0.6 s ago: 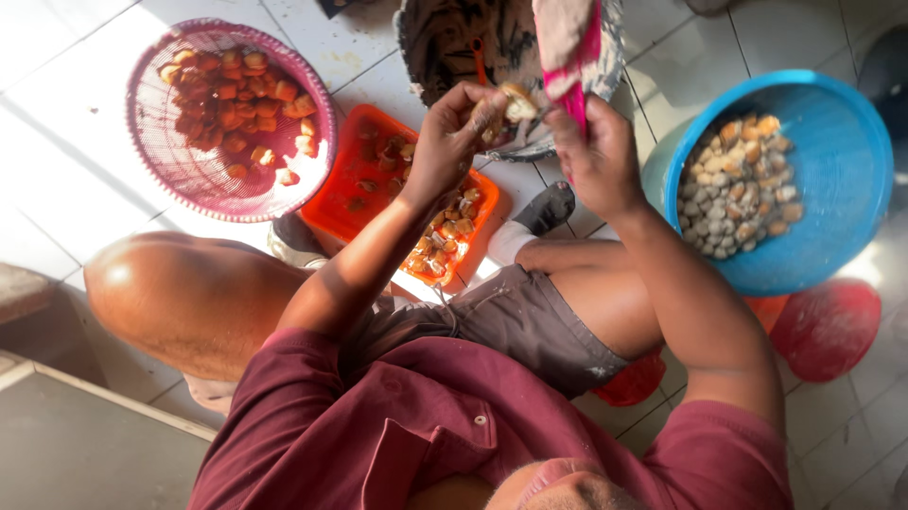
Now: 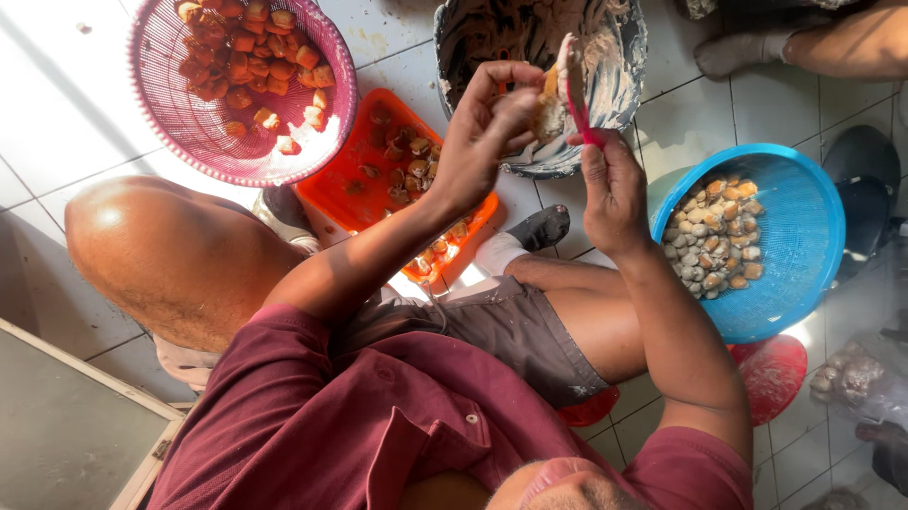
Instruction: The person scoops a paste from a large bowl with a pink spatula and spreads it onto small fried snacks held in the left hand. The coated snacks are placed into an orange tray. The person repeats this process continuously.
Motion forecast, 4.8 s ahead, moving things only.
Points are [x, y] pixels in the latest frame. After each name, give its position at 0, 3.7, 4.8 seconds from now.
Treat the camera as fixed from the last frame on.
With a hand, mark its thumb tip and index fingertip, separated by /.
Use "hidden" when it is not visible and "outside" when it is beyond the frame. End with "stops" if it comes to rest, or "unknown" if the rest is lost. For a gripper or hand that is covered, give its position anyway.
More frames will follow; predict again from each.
pink spatula: [576, 102] [478, 133] [674, 144]
left hand: [523, 102]/[527, 78] [460, 122]/[450, 116] unknown
right hand: [592, 147]/[573, 142] [483, 138]/[468, 126] [676, 163]/[666, 177]

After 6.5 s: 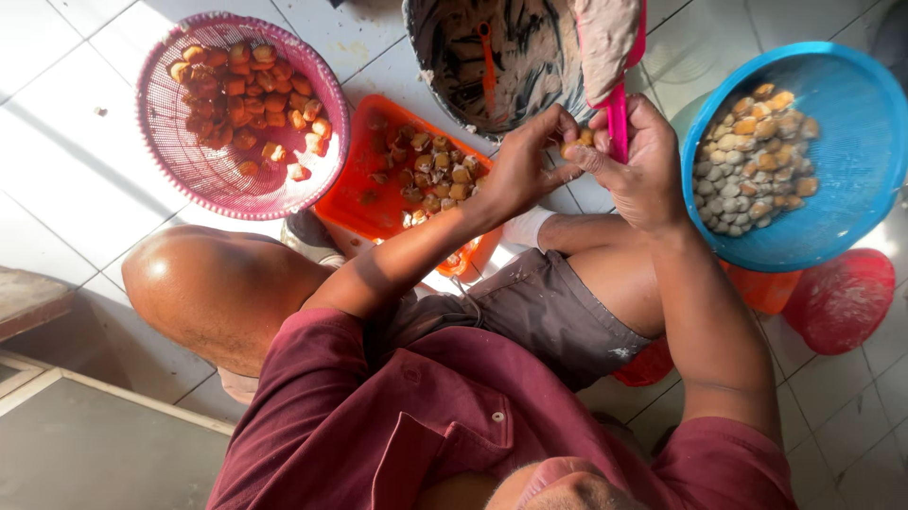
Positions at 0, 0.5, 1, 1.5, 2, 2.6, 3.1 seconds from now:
pink spatula: [613, 78] [617, 48] [612, 94] [580, 82] [582, 60] [563, 70] [514, 74]
small fried snack: [582, 140] [567, 125] [556, 132] [510, 67] [533, 64] [459, 26] [469, 50]
left hand: [584, 162]/[564, 138] [571, 151]/[559, 123] [543, 134]/[542, 111] [507, 75]/[509, 75] [522, 95]/[520, 36] [461, 50]/[453, 11] [464, 66]/[457, 29]
right hand: [575, 153]/[602, 128] [564, 135]/[596, 98] [577, 137]/[586, 119] [604, 106]/[570, 125] [601, 96]/[599, 89] [583, 109]/[592, 98] [554, 114]/[538, 124]

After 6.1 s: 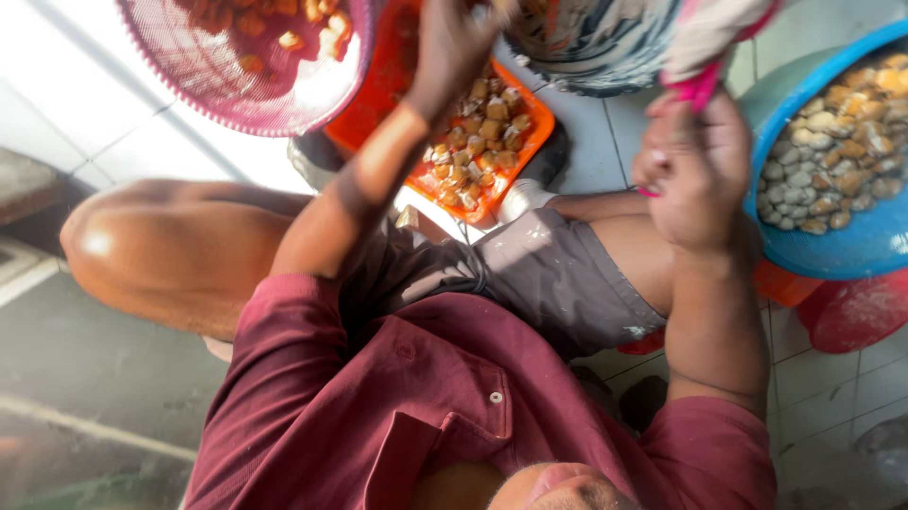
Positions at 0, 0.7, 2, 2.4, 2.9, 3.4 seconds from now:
pink spatula: [702, 60] [637, 75] [619, 45] [625, 43] [602, 44] [560, 70]
small fried snack: [497, 11] [580, 121] [590, 63] [568, 71] outside [493, 31]
left hand: [548, 22]/[529, 2] [562, 105]/[565, 113] [562, 83]/[576, 25] [567, 107]/outside [480, 12]/outside [511, 41]/outside
right hand: [678, 107]/[662, 123] [585, 133]/[611, 121] [647, 102]/[620, 107] [639, 94]/[648, 86] [626, 93]/[640, 94] [598, 119]/[613, 111]

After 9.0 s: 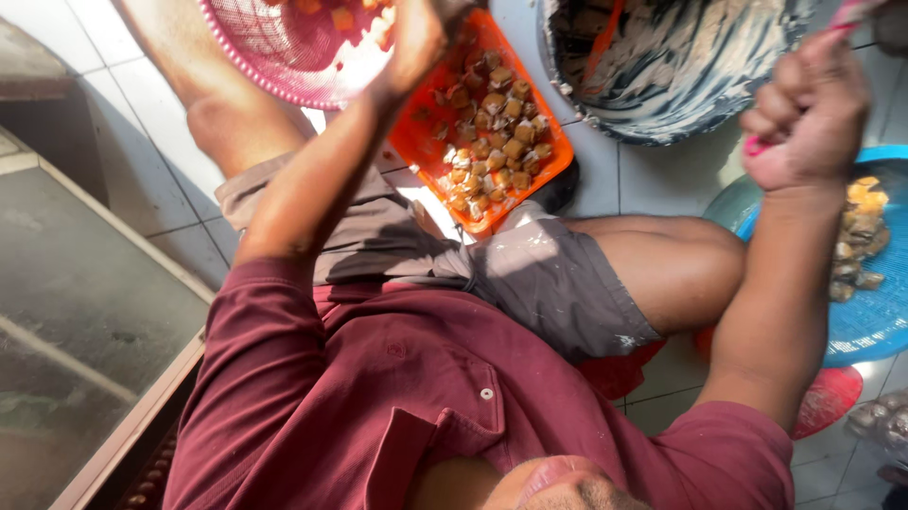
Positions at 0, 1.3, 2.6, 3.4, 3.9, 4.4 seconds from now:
pink spatula: [846, 20] [757, 37] [711, 22] [790, 72] [799, 81] [794, 13]
small fried snack: hidden outside outside [454, 126] hidden hidden
right hand: [834, 49]/[814, 85] [784, 75]/[710, 100] [733, 68]/[715, 84] [831, 59]/[771, 99] [807, 65]/[788, 81] [823, 29]/[773, 59]

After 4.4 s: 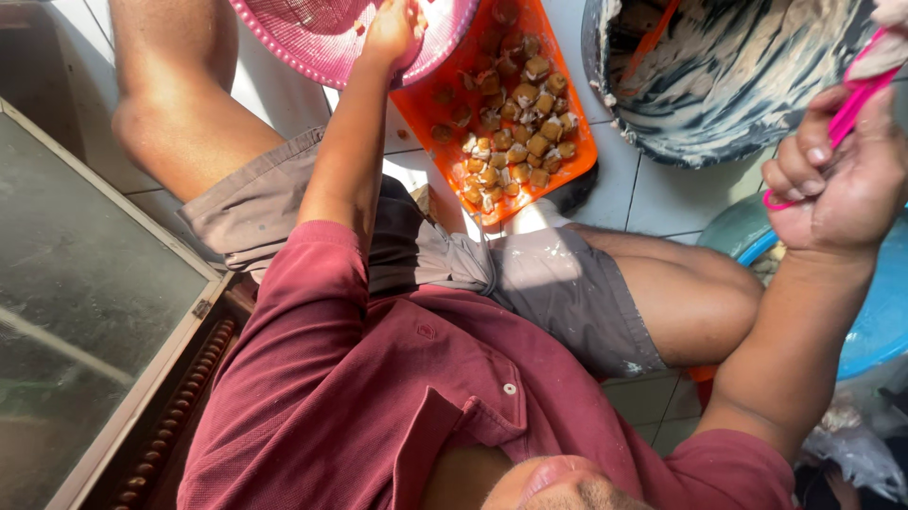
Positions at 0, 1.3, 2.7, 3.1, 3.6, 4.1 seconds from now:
pink spatula: [863, 85] [815, 82] [792, 88] [713, 100] [678, 96] [827, 129]
small fried snack: hidden [716, 122] [722, 86] [665, 23] [627, 45] [536, 28]
left hand: [429, 12]/outside [708, 148]/[727, 98] [687, 127]/[725, 43] [667, 52]/[674, 12] [626, 54]/[650, 18] [538, 37]/[547, 29]
right hand: [887, 107]/[830, 126] [738, 132]/[740, 110] [799, 142]/[789, 134] [735, 141]/[765, 136] [717, 145]/[721, 136] [874, 118]/[798, 149]

